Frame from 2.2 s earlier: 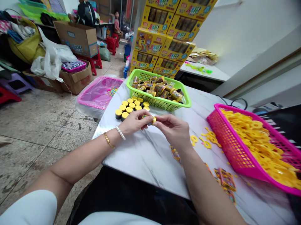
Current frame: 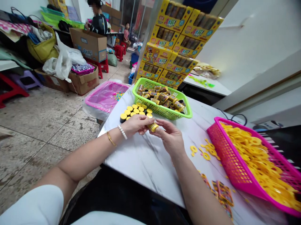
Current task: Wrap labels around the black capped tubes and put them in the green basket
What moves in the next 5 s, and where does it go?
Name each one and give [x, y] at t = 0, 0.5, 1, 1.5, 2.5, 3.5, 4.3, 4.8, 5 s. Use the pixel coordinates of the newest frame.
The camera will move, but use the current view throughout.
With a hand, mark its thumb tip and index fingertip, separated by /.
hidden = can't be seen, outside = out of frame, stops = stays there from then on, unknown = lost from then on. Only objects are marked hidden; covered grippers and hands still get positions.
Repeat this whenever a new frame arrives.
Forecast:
labelled black tube with yellow cap: [153, 126] [152, 128] [153, 128] [154, 129] [155, 123] [157, 127] [154, 128] [159, 122] [158, 122]
left hand: [160, 118]/[152, 125] [158, 115]/[151, 128] [161, 120]/[153, 128] [159, 118]/[152, 127] [160, 119]/[153, 120] [159, 115]/[151, 127] [159, 118]/[154, 127] [160, 116]/[153, 115] [158, 116]/[149, 118]
right hand: [155, 128]/[156, 124] [155, 130]/[157, 127] [155, 130]/[157, 127] [156, 131]/[158, 131] [155, 127]/[158, 121] [161, 128]/[161, 126] [156, 132]/[158, 132] [156, 127]/[161, 121] [156, 127]/[162, 121]

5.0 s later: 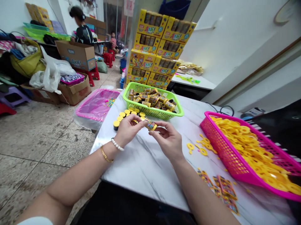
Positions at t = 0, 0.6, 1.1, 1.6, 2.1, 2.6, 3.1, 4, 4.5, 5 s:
labelled black tube with yellow cap: [151, 126] [148, 126] [148, 126] [148, 128] [148, 128] [146, 131] [148, 130] [145, 137] [145, 138] [144, 140]
left hand: [150, 121]/[142, 122] [149, 119]/[143, 120] [153, 129]/[149, 125] [149, 132]/[149, 127] [151, 123]/[148, 124] [149, 119]/[147, 128] [151, 123]/[148, 132] [150, 122]/[144, 135] [151, 122]/[146, 138] [153, 126]/[143, 139]
right hand: [150, 131]/[155, 124] [150, 132]/[153, 125] [151, 132]/[153, 125] [152, 131]/[150, 128] [156, 129]/[151, 124] [150, 134]/[153, 134] [151, 136]/[153, 136] [149, 139]/[151, 137] [150, 142]/[151, 141] [146, 146]/[141, 146]

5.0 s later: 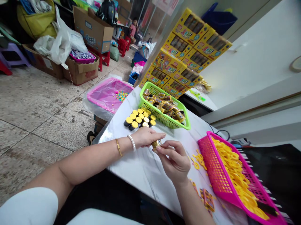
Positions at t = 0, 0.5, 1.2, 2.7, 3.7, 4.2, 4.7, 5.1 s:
labelled black tube with yellow cap: [157, 144] [170, 109] hidden hidden hidden hidden hidden hidden
black tube with yellow cap: hidden hidden hidden hidden [146, 134] [141, 138] [144, 139] [141, 137]
yellow printed sleeve label: hidden hidden [173, 163] [129, 159] [129, 135] [129, 135] [132, 138] [132, 136]
left hand: [169, 133]/[156, 143] [173, 138]/[161, 146] [168, 143]/[160, 146] [131, 162]/[128, 160] [124, 133]/[125, 134] [128, 132]/[126, 133] [133, 133]/[128, 136] [133, 133]/[129, 135]
right hand: [158, 150]/[156, 150] [175, 107]/[178, 95] [175, 163]/[173, 167] [132, 162]/[128, 170] [152, 133]/[148, 128] [142, 140]/[145, 135] [145, 137]/[145, 135] [142, 135]/[145, 134]

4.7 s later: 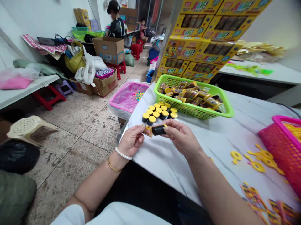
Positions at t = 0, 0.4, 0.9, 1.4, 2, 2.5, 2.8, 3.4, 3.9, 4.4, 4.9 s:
black tube with yellow cap: [159, 130] [158, 129] [157, 130] [163, 125] [152, 131] [150, 128] [150, 128] [148, 128] [151, 132] [181, 94] hidden
yellow printed sleeve label: [148, 131] [149, 129] [149, 129] [155, 125] [150, 131] [149, 128] [149, 128] [147, 128] [150, 132] [181, 94] hidden
left hand: [148, 126]/[145, 129] [149, 126]/[146, 129] [149, 126]/[147, 128] [150, 124]/[146, 122] [151, 125]/[150, 128] [156, 130]/[154, 124] [151, 125]/[150, 129] [151, 124]/[149, 131] [153, 123]/[152, 134] [152, 127]/[153, 131] [158, 137]/[157, 139]
right hand: [160, 128]/[161, 127] [158, 127]/[163, 126] [156, 128]/[162, 127] [163, 126]/[168, 122] [155, 133]/[153, 127] [153, 132]/[154, 127] [153, 132]/[154, 128] [153, 134]/[152, 124] [151, 134]/[152, 130] [182, 97]/[185, 87] [206, 157]/[208, 163]

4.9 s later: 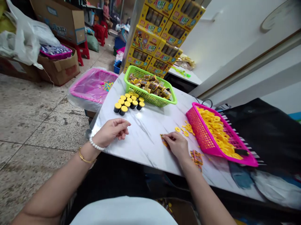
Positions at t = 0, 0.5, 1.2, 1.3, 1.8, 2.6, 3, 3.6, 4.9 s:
yellow printed sleeve label: [165, 139] [143, 129] [119, 125] [119, 126] [119, 125] [112, 125] [115, 122] [115, 118] [143, 98]
black tube with yellow cap: [123, 111] [123, 111] [123, 111] [123, 111] [123, 111] [125, 111] [125, 107] [127, 115] [142, 105]
left hand: [132, 124]/[130, 127] [138, 129]/[133, 128] [113, 123]/[114, 125] [113, 122]/[114, 124] [117, 125]/[117, 126] [109, 124]/[106, 125] [110, 121]/[110, 121] [113, 118]/[113, 117] [141, 98]/[136, 100]
right hand: [163, 135]/[164, 139] [146, 125]/[146, 126] [121, 119]/[123, 130] [121, 120]/[122, 131] [115, 128]/[117, 134] [123, 112]/[125, 112] [127, 109]/[128, 105] [128, 112]/[128, 113] [142, 108]/[143, 101]

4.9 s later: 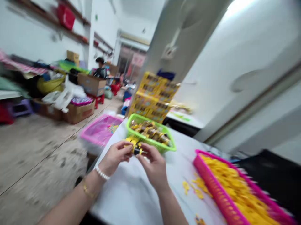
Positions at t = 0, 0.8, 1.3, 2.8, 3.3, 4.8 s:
yellow printed sleeve label: [133, 149] [147, 155] [144, 154] [145, 155] [145, 157] [145, 159]
black tube with yellow cap: [137, 151] [148, 156] [145, 154] [146, 155] [145, 158] [145, 160]
left hand: [135, 145]/[133, 145] [151, 152]/[146, 153] [148, 146]/[143, 148] [147, 148]/[142, 155] [147, 147]/[142, 159] [147, 149]/[142, 162]
right hand: [137, 154]/[138, 147] [147, 159]/[149, 152] [150, 160]/[149, 152] [148, 159]/[149, 157] [148, 160]/[149, 158] [146, 160]/[146, 158]

